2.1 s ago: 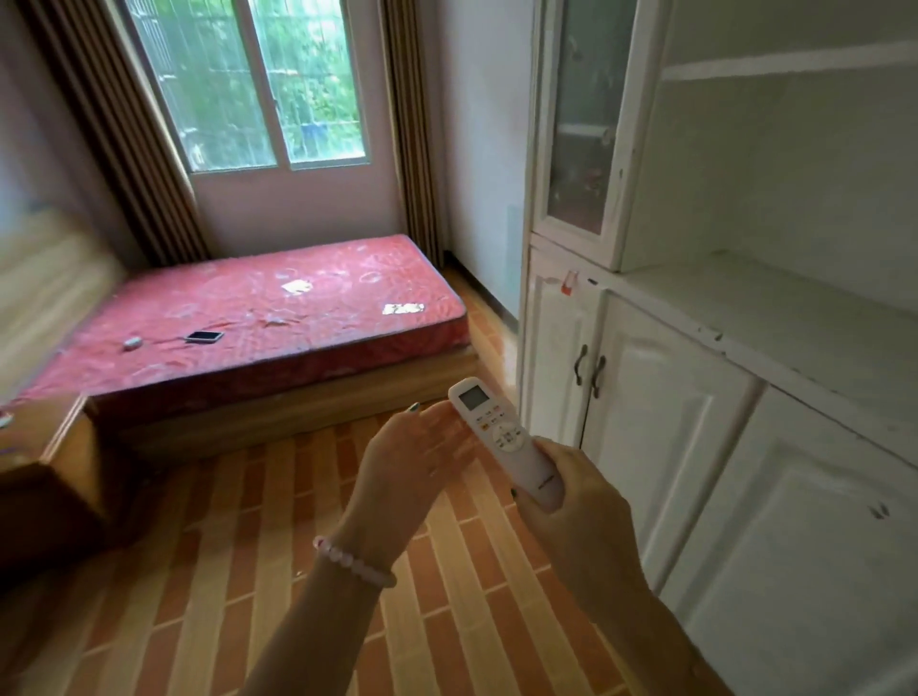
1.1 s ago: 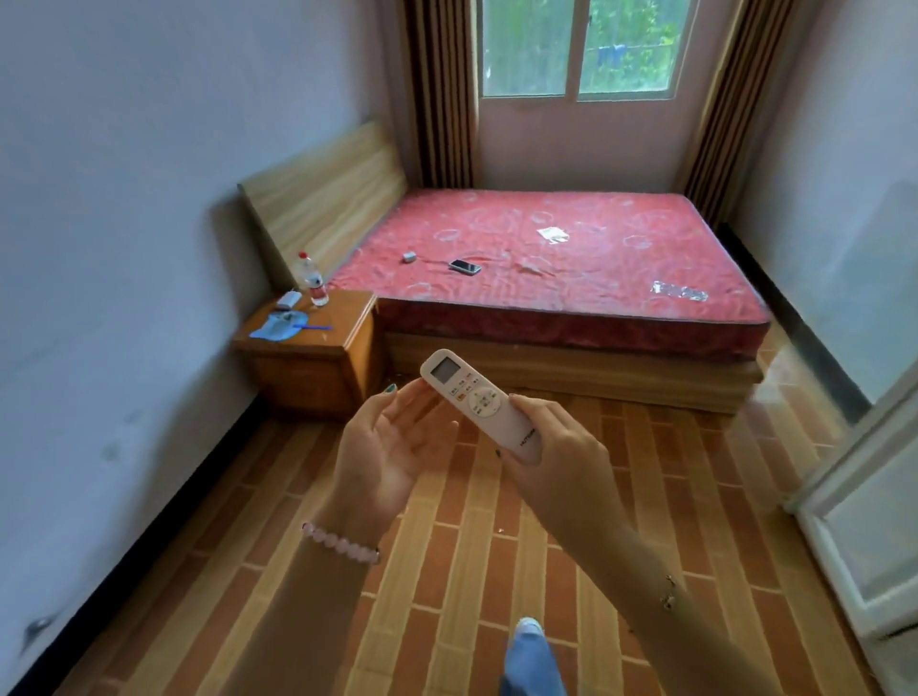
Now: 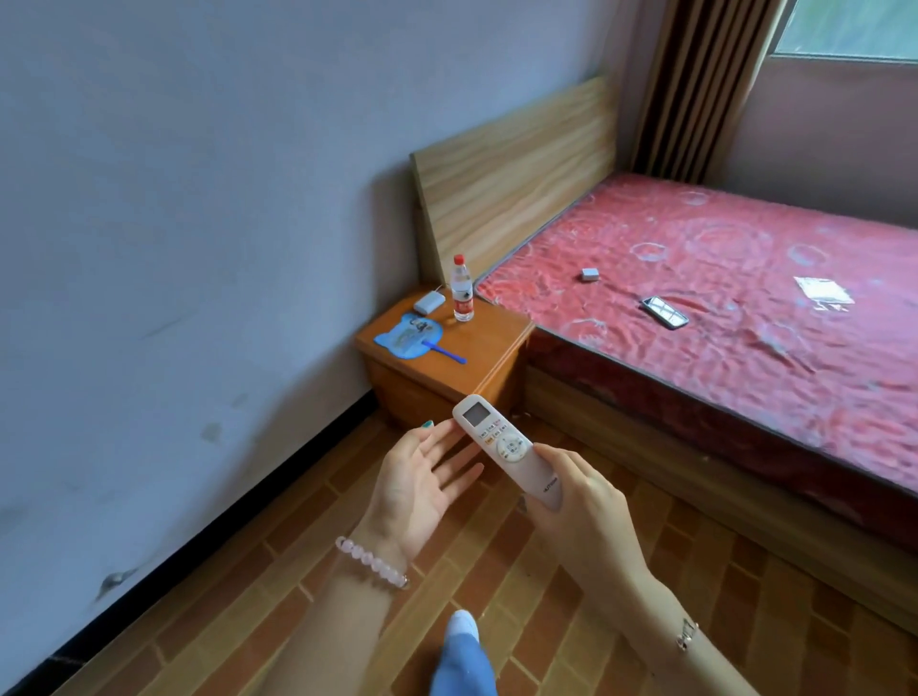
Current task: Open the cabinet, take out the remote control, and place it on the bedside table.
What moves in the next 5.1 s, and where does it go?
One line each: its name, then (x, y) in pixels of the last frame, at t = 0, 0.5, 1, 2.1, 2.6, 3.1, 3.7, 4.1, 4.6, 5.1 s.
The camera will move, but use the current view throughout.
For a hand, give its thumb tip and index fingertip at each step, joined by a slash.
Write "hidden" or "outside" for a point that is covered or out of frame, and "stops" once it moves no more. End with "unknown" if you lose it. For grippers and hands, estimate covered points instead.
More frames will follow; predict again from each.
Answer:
white remote control: (506, 449) (464, 331) (464, 306) (466, 344) (467, 345) (470, 346) (470, 346) (470, 346) (470, 346) hidden
left hand: (434, 427)/(460, 419) (418, 307)/(432, 307) (431, 287)/(440, 299) (426, 328)/(428, 328) (429, 313)/(422, 312) (426, 254)/(420, 239) (409, 186)/(407, 179) (435, 183)/(446, 171) (546, 235)/(572, 216) outside
right hand: (525, 502)/(530, 456) (477, 350)/(479, 322) (481, 305)/(478, 297) (476, 344)/(476, 336) (480, 347)/(480, 336) (482, 260)/(484, 244) (461, 177)/(475, 160) (492, 187)/(517, 167) (613, 252)/(668, 229) outside

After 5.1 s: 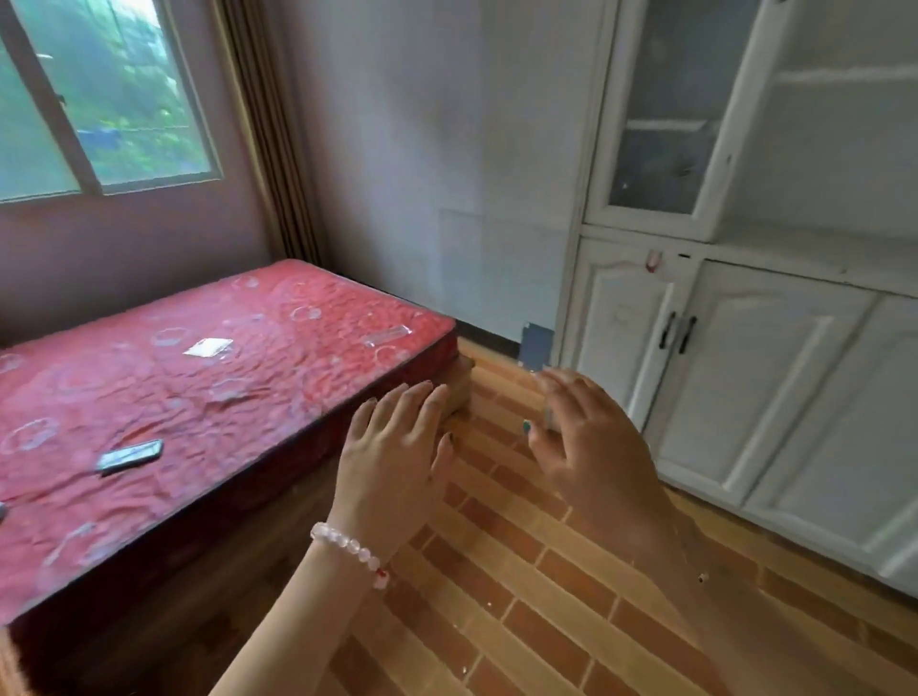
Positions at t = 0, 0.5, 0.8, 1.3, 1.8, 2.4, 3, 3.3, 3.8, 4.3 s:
left hand: (446, 433)/(439, 394) (752, 403)/(736, 369) (858, 351)/(846, 328) outside outside outside outside outside outside outside
right hand: (529, 418)/(534, 374) (837, 421)/(861, 382) outside outside outside outside outside outside unknown

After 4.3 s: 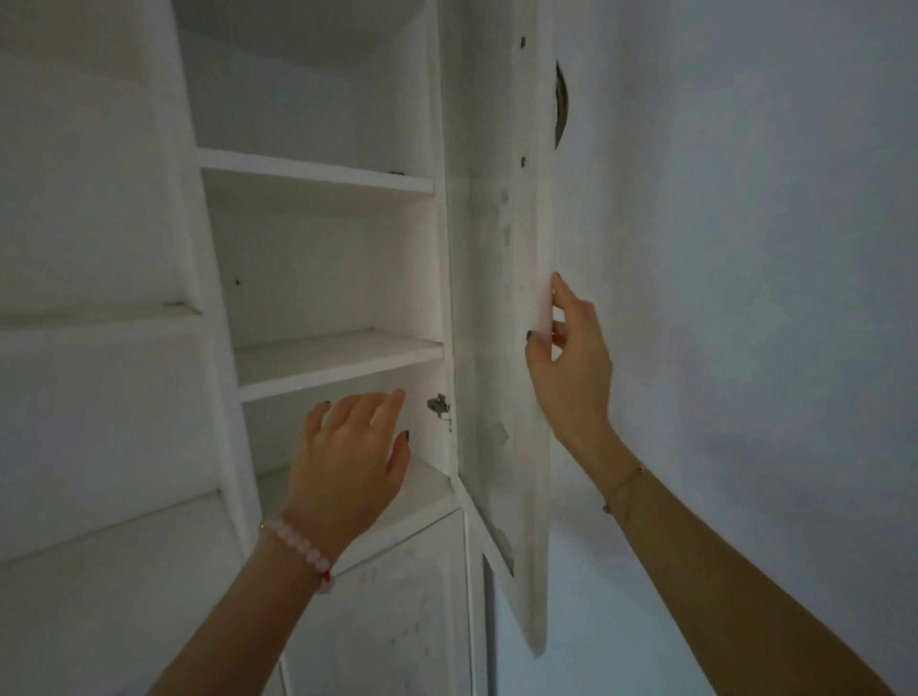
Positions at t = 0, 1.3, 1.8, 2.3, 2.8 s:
white-framed glass cabinet door with stickers: (499, 258) (284, 272) (314, 277) stops
left hand: (397, 437)/(391, 412) (87, 504)/(101, 478) (131, 490)/(139, 466) (157, 464)/(161, 444) (116, 484)/(120, 457)
right hand: (538, 330)/(557, 274) (240, 370)/(233, 307) (261, 419)/(247, 324) (260, 405)/(239, 317) (228, 396)/(232, 324)

